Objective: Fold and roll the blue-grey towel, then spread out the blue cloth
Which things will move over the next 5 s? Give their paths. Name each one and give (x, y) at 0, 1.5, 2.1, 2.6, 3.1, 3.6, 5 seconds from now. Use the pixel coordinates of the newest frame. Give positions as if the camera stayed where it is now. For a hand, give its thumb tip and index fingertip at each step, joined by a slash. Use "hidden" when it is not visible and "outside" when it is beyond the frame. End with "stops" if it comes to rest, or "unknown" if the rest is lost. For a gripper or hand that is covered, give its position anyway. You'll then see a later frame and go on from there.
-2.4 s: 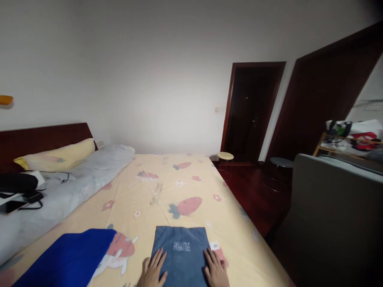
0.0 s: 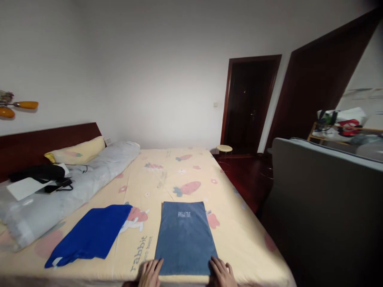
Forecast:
right hand: (223, 280)/(209, 262) (221, 275)/(211, 264) (218, 261)/(217, 263) (216, 255)/(215, 258) (212, 261)/(207, 257) (214, 270)/(207, 260) (219, 268)/(210, 260)

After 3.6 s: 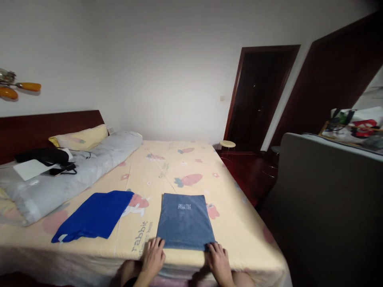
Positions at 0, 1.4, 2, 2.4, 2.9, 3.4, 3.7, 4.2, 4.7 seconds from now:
blue-grey towel: (185, 221) (185, 222) (185, 224) (185, 225) (185, 225) (185, 225) (186, 224) (185, 229) (186, 228)
left hand: (161, 251)/(166, 240) (154, 249)/(163, 245) (155, 237)/(158, 233) (159, 242)/(165, 239) (174, 252)/(180, 241) (156, 251)/(164, 241) (155, 243)/(164, 240) (155, 239)/(160, 234) (178, 248)/(185, 239)
right hand: (211, 254)/(205, 245) (217, 253)/(208, 245) (216, 244)/(212, 239) (213, 250)/(205, 240) (198, 255)/(190, 242) (218, 256)/(211, 244) (218, 252)/(210, 244) (216, 243)/(214, 239) (195, 249)/(186, 239)

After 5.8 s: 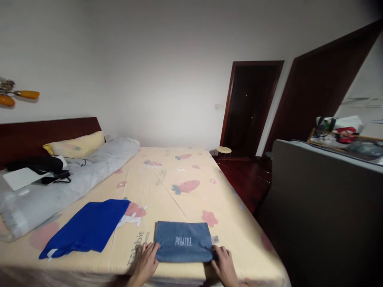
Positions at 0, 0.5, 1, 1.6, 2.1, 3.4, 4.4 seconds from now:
blue-grey towel: (183, 242) (182, 244) (182, 243) (181, 243) (182, 252) (181, 248) (182, 244)
left hand: (151, 259)/(160, 250) (151, 250)/(155, 242) (178, 262)/(186, 248) (153, 260)/(162, 245) (151, 260)/(158, 251) (161, 260)/(166, 238) (155, 255)/(164, 236)
right hand: (215, 260)/(210, 249) (214, 249)/(213, 241) (193, 262)/(184, 248) (214, 264)/(205, 248) (211, 258)/(207, 250) (204, 258)/(202, 239) (208, 252)/(200, 240)

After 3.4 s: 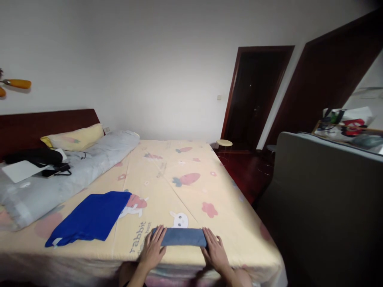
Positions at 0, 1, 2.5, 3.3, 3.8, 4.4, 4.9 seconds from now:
blue-grey towel: (181, 237) (182, 235) (208, 219) (249, 214) (256, 223) stops
right hand: (204, 246)/(202, 229) (208, 241)/(200, 230) (213, 194)/(210, 187) (268, 238)/(257, 230) (277, 258)/(268, 249) (279, 256)/(270, 241) (279, 256)/(269, 240)

